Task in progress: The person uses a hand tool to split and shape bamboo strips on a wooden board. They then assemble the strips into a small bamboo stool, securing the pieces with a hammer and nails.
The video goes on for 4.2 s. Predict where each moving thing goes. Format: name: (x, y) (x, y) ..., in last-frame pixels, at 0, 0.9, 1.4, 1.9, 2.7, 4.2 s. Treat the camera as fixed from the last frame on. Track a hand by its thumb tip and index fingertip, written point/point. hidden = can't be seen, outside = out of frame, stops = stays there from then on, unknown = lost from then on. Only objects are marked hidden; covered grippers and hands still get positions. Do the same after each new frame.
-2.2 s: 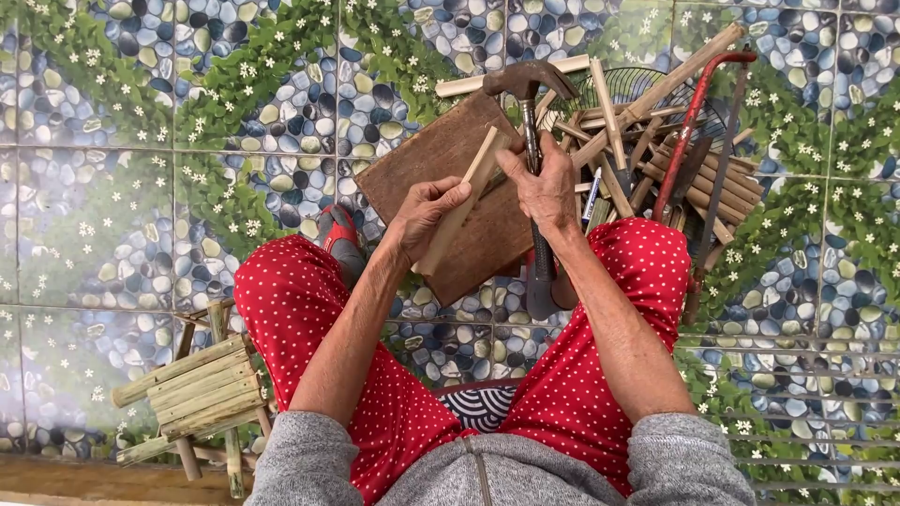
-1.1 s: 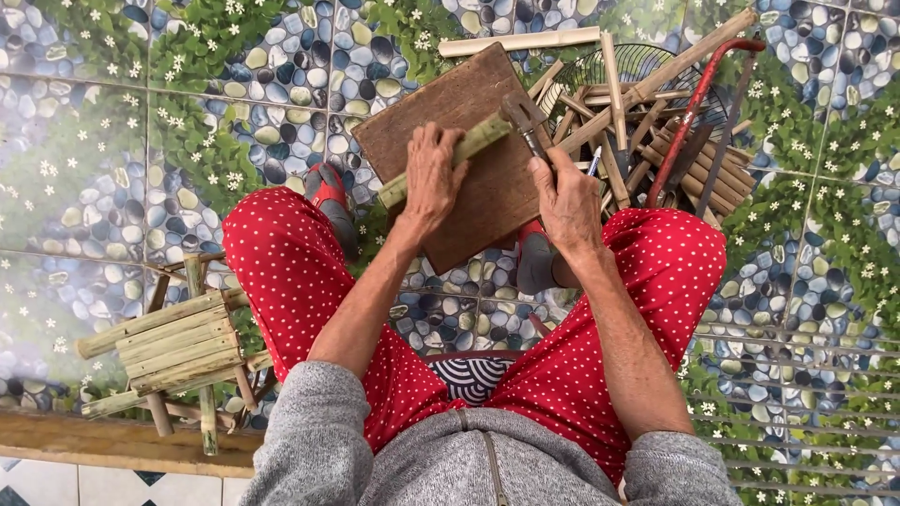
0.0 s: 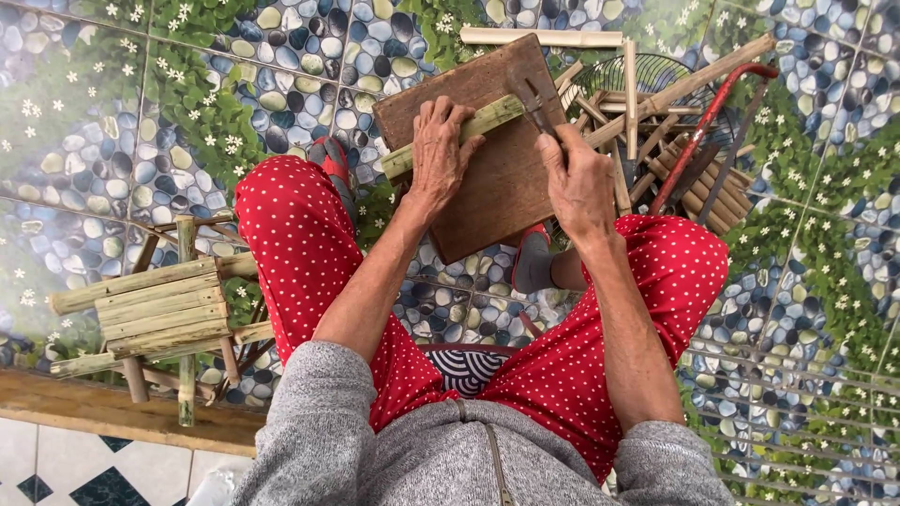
claw hammer: (548, 134) (551, 119) (559, 114) (553, 116) (572, 112) (541, 134)
split bamboo strip: (453, 136) (452, 136) (454, 136) (472, 125) (457, 140) (453, 138)
left hand: (481, 136)/(470, 115) (482, 142)/(469, 121) (480, 141)/(468, 120) (476, 101)/(488, 119) (487, 141)/(473, 115) (485, 132)/(476, 114)
right hand: (543, 140)/(543, 147) (542, 125)/(547, 134) (549, 120)/(541, 147) (552, 122)/(544, 129) (572, 117)/(564, 124) (539, 138)/(543, 138)

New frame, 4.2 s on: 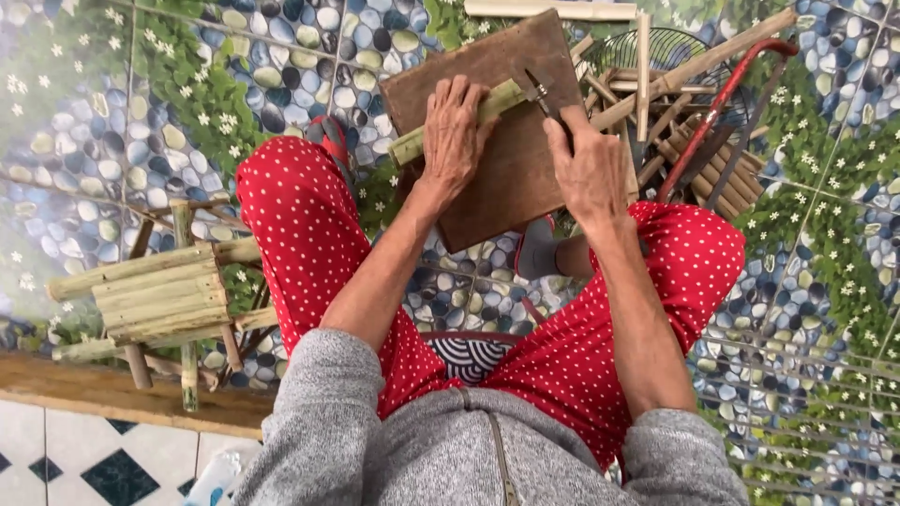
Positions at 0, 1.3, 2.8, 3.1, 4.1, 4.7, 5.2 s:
claw hammer: (553, 119) (574, 99) (599, 89) (598, 90) (612, 93) (548, 147) (530, 152)
split bamboo strip: (458, 122) (514, 122) (521, 136) (522, 136) (474, 118) stops
left hand: (492, 116)/(483, 97) (514, 93)/(533, 110) (529, 115)/(535, 128) (530, 113)/(539, 128) (501, 117)/(493, 94) (476, 139)/(474, 106) (468, 122)/(468, 111)
right hand: (550, 124)/(554, 124) (563, 94)/(550, 103) (575, 87)/(576, 89) (575, 86)/(574, 89) (601, 83)/(585, 95) (541, 146)/(543, 141) (526, 161)/(528, 155)

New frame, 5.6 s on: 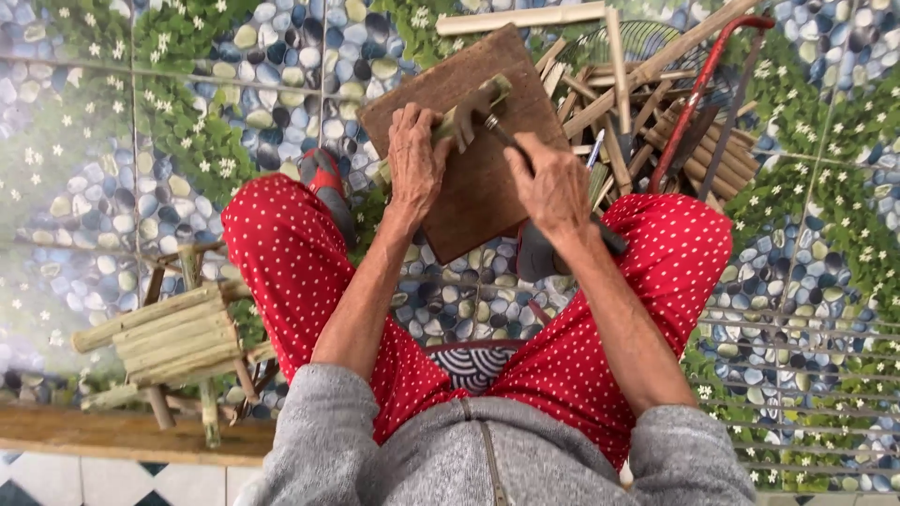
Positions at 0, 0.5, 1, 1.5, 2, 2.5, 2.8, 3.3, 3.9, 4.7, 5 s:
claw hammer: (517, 152) (520, 141) (550, 98) (555, 90) (516, 102) (499, 102) (508, 85) (497, 95) (508, 84) (502, 94) (496, 97)
split bamboo strip: (443, 131) (450, 126) (446, 124) (440, 114) (419, 45) (398, 17) (407, 23) (399, 23) (400, 30) (407, 49) (405, 52)
left hand: (448, 144)/(438, 128) (453, 144)/(444, 131) (423, 171)/(404, 141) (406, 148)/(398, 136) (394, 24)/outside outside outside outside outside (391, 25)/outside (374, 48)/outside
right hand: (511, 155)/(513, 148) (509, 147)/(515, 135) (546, 102)/(534, 101) (548, 92)/(534, 91) (510, 99)/(500, 110) (492, 101)/(492, 111) (502, 88)/(493, 95) (492, 102)/(493, 117) (501, 91)/(497, 110) (496, 95)/(495, 111) (489, 102)/(493, 120)

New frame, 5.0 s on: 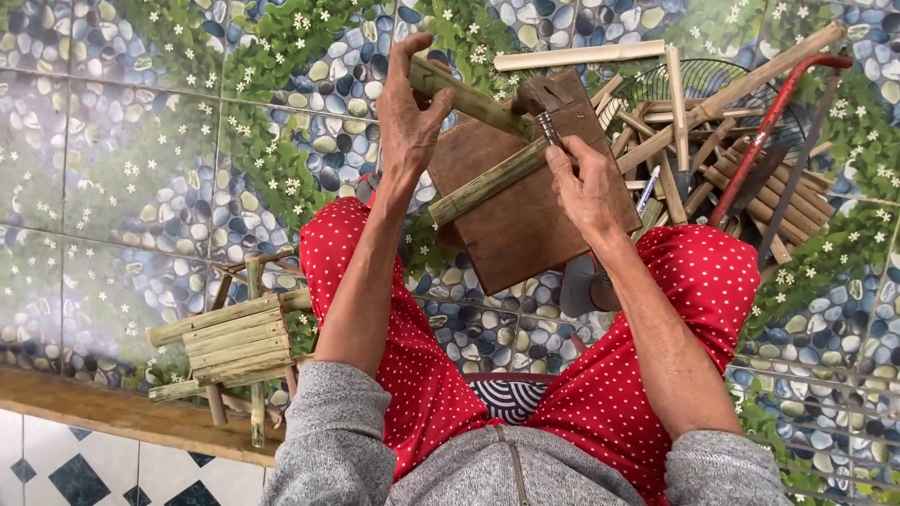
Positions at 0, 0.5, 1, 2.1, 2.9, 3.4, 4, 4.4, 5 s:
claw hammer: (555, 143) (612, 123) (584, 141) (566, 153) (544, 144) (545, 136) (544, 137) (550, 143) (618, 136)
split bamboo strip: (471, 101) (547, 138) (540, 160) (467, 83) (465, 80) (459, 81) (459, 82) (460, 85) (482, 124)
left hand: (443, 97)/(428, 41) (531, 165)/(511, 137) (550, 177)/(552, 123) (473, 97)/(473, 73) (495, 93)/(469, 74) (492, 92)/(465, 74) (487, 92)/(462, 76) (488, 95)/(465, 78) (477, 122)/(489, 115)
right hand: (548, 148)/(550, 164) (578, 116)/(596, 118) (546, 145)/(561, 134) (559, 158)/(563, 182) (538, 150)/(550, 170) (538, 143)/(552, 165) (542, 137)/(554, 162) (541, 140)/(552, 165) (606, 116)/(601, 111)

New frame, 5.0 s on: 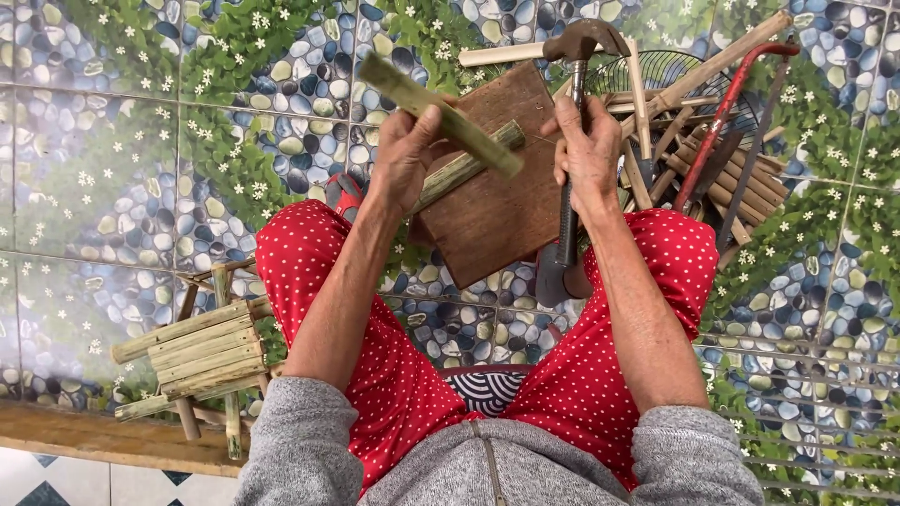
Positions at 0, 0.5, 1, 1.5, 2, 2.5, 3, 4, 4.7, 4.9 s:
claw hammer: (575, 124) (581, 123) (578, 124) (564, 130) (543, 137) (533, 137) (555, 116) (548, 128) (542, 134) (553, 134)
split bamboo strip: (442, 115) (458, 163) (461, 167) (454, 144) (455, 149) (451, 153) (451, 151) (455, 149) (454, 150) (455, 135)
left hand: (436, 114)/(448, 106) (473, 166)/(480, 133) (475, 172)/(481, 139) (466, 152)/(459, 126) (462, 153)/(456, 131) (447, 154)/(451, 140) (454, 154)/(453, 137) (451, 148)/(457, 133) (454, 152)/(453, 134) (465, 139)/(452, 130)
right hand: (563, 104)/(559, 100) (566, 105)/(562, 120) (560, 114)/(556, 127) (554, 129)/(546, 145) (538, 138)/(534, 150) (528, 140)/(526, 152) (550, 121)/(534, 130) (536, 133)/(533, 121) (530, 132)/(528, 152) (541, 119)/(541, 142)

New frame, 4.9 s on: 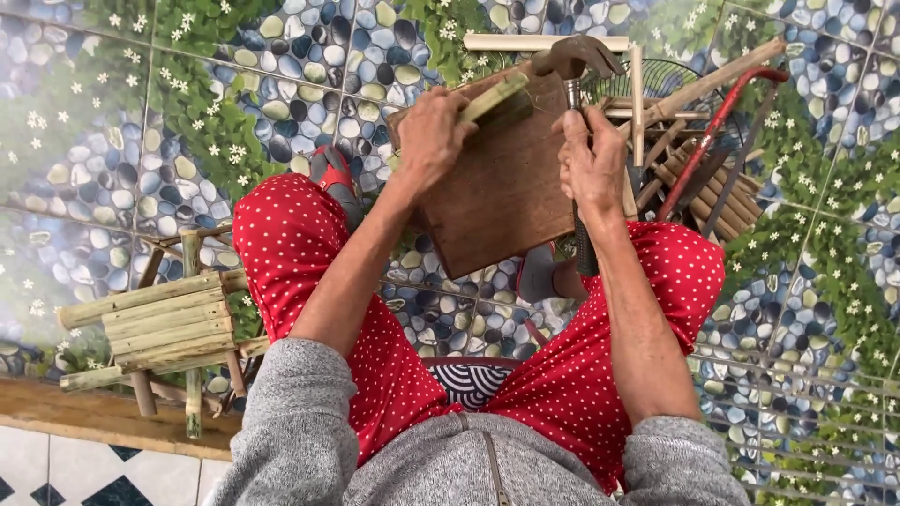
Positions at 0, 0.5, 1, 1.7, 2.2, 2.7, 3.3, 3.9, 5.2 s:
claw hammer: (577, 126) (575, 120) (573, 115) (562, 119) (557, 119) (574, 113) (587, 116) (585, 111) (562, 119)
split bamboo strip: (464, 117) (466, 111) (463, 129) (463, 131) (462, 133) (463, 133) (469, 116) (481, 102) (465, 131)
left hand: (474, 123)/(462, 112) (472, 91)/(480, 111) (476, 136)/(468, 114) (476, 141)/(468, 119) (475, 140)/(466, 125) (475, 137)/(466, 125) (463, 93)/(475, 124) (477, 109)/(478, 109) (485, 133)/(472, 122)
right hand: (568, 109)/(561, 134) (569, 110)/(551, 128) (570, 109)/(552, 127) (556, 125)/(548, 131) (553, 125)/(547, 138) (566, 111)/(555, 134) (582, 102)/(561, 124) (574, 102)/(559, 122) (557, 123)/(550, 130)

